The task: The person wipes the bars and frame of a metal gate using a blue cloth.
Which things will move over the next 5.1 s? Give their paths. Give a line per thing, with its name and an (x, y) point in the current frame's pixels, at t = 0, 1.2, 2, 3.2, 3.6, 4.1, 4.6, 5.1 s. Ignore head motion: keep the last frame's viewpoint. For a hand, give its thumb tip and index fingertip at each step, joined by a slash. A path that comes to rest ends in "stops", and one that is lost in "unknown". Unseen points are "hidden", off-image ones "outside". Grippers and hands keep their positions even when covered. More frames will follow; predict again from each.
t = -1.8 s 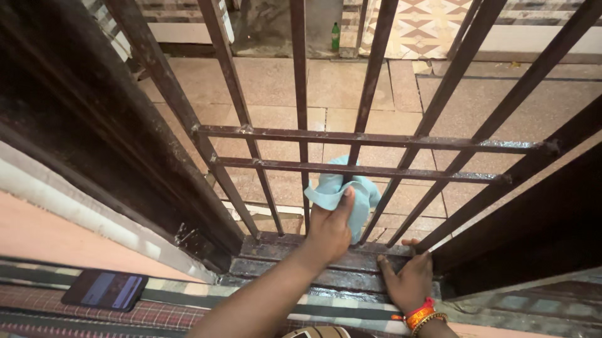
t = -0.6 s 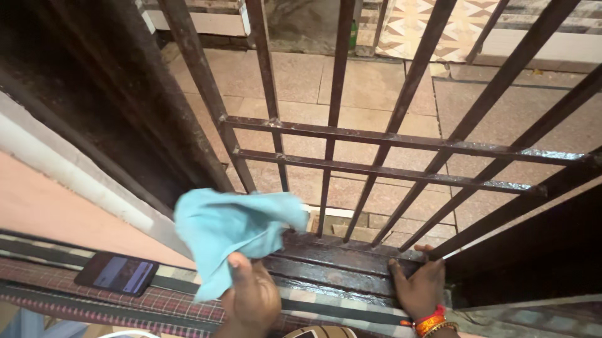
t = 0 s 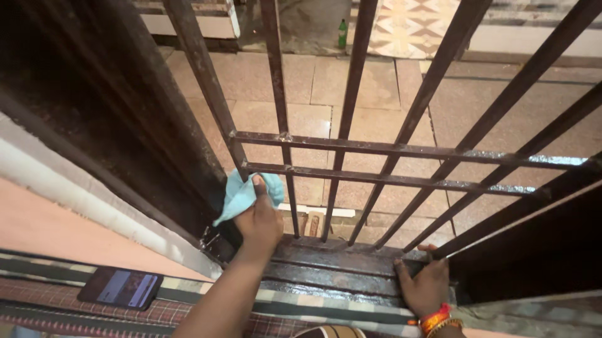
light blue cloth: (245, 194) (253, 196) (244, 229) (254, 253) (250, 225) (264, 218) (272, 227) (268, 227)
left hand: (259, 179)/(263, 182) (268, 186)/(271, 182) (277, 222)/(264, 204) (275, 241)/(269, 225) (276, 206)/(267, 196) (278, 196)/(274, 190) (280, 205)/(279, 205) (278, 208)/(280, 209)

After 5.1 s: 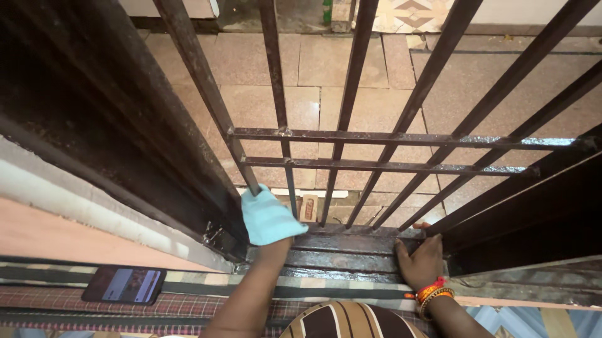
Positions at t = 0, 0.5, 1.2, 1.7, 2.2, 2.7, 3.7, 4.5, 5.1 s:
light blue cloth: (269, 218) (258, 212) (262, 220) (245, 206) (251, 214) (275, 229) (267, 215) (284, 236) (283, 234)
left hand: (279, 199)/(281, 199) (275, 195)/(275, 194) (285, 210)/(282, 207) (273, 204)/(269, 198) (279, 212)/(273, 203) (291, 224)/(286, 219) (273, 210)/(277, 206) (290, 228)/(267, 211) (294, 228)/(287, 221)

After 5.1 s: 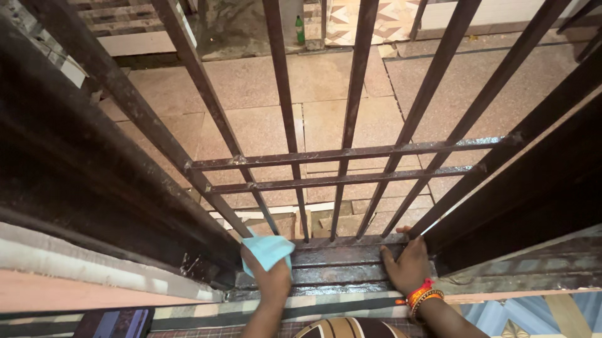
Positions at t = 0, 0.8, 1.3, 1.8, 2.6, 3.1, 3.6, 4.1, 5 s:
light blue cloth: (268, 251) (246, 229) (262, 239) (265, 244) (241, 216) (256, 226) (261, 241) (265, 237) (249, 208)
left hand: (278, 243)/(270, 238) (249, 227)/(250, 215) (277, 233)/(239, 216) (265, 240)/(267, 230) (259, 219)/(207, 202) (268, 228)/(250, 218) (259, 239)/(247, 224) (256, 225)/(256, 221) (232, 200)/(242, 202)

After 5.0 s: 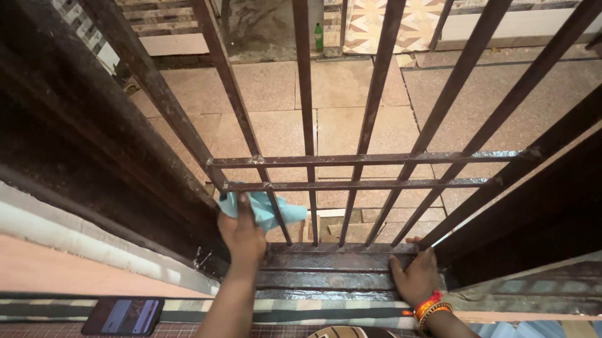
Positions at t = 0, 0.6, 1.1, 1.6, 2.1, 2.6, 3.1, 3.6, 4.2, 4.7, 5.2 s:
light blue cloth: (262, 208) (253, 200) (271, 225) (270, 226) (257, 207) (256, 206) (244, 203) (251, 213) (263, 230) (270, 244) (275, 218)
left hand: (246, 199)/(256, 202) (244, 201)/(252, 201) (264, 215)/(267, 217) (268, 242)/(259, 224) (259, 223)/(251, 208) (260, 216)/(260, 212) (259, 208)/(254, 201) (264, 214)/(260, 209) (272, 230)/(267, 222) (278, 241)/(274, 234) (267, 228)/(269, 228)

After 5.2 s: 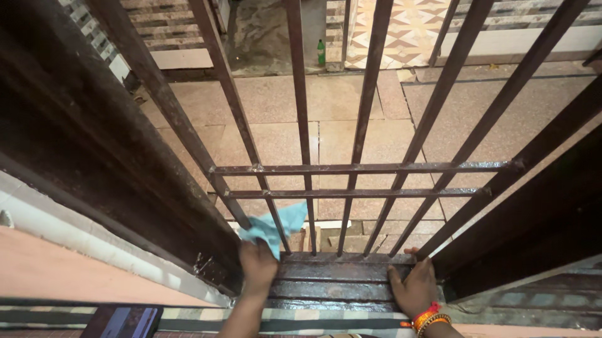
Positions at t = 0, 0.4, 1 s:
light blue cloth: (273, 227) (251, 227) (258, 236)
left hand: (265, 237)/(267, 238) (264, 231)/(258, 223) (268, 241)/(265, 233)

